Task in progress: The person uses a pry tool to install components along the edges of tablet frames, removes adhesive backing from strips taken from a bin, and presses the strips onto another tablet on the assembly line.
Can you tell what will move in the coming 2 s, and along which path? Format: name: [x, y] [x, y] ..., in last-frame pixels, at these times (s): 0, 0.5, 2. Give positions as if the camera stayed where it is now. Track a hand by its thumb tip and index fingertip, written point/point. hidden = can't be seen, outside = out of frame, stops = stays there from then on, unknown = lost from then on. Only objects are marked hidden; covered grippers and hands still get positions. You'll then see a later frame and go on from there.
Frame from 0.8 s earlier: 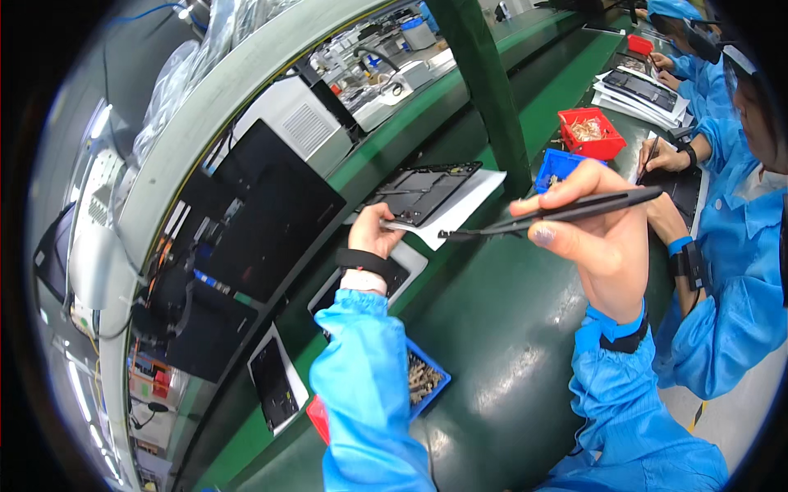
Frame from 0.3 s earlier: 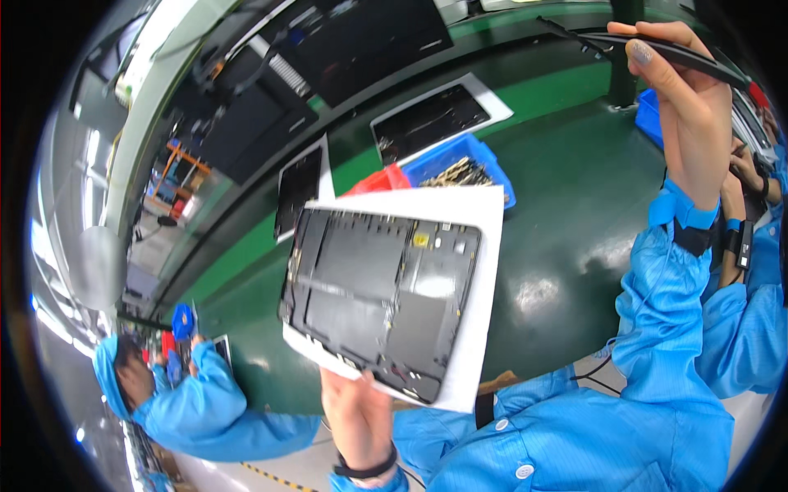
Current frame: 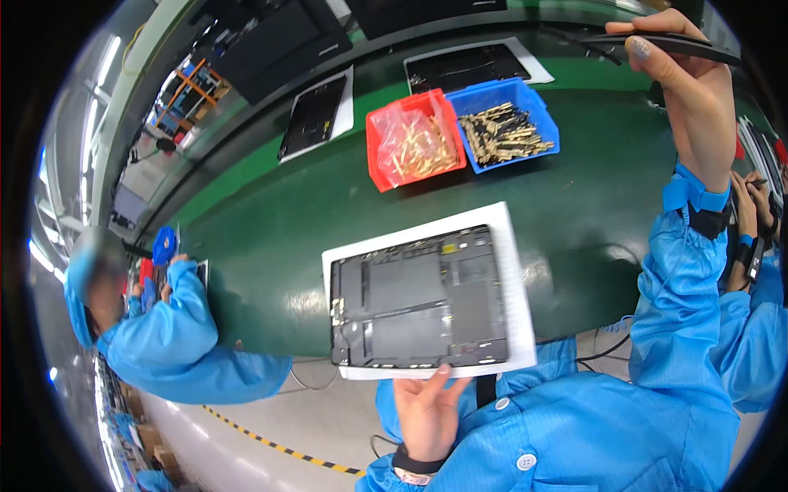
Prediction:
black tablet frame on white foam sheet: [421, 299] [478, 310] [478, 310]
black tweezers-like pry tool: [665, 43] [500, 193] [634, 256]
thin black strip: [581, 44] [439, 241] [582, 266]
left hand: [443, 370]/[423, 345] [494, 417]/[509, 397] [429, 264]/[428, 239]
right hand: [619, 37]/[637, 25] [478, 227]/[479, 206] [611, 268]/[627, 256]

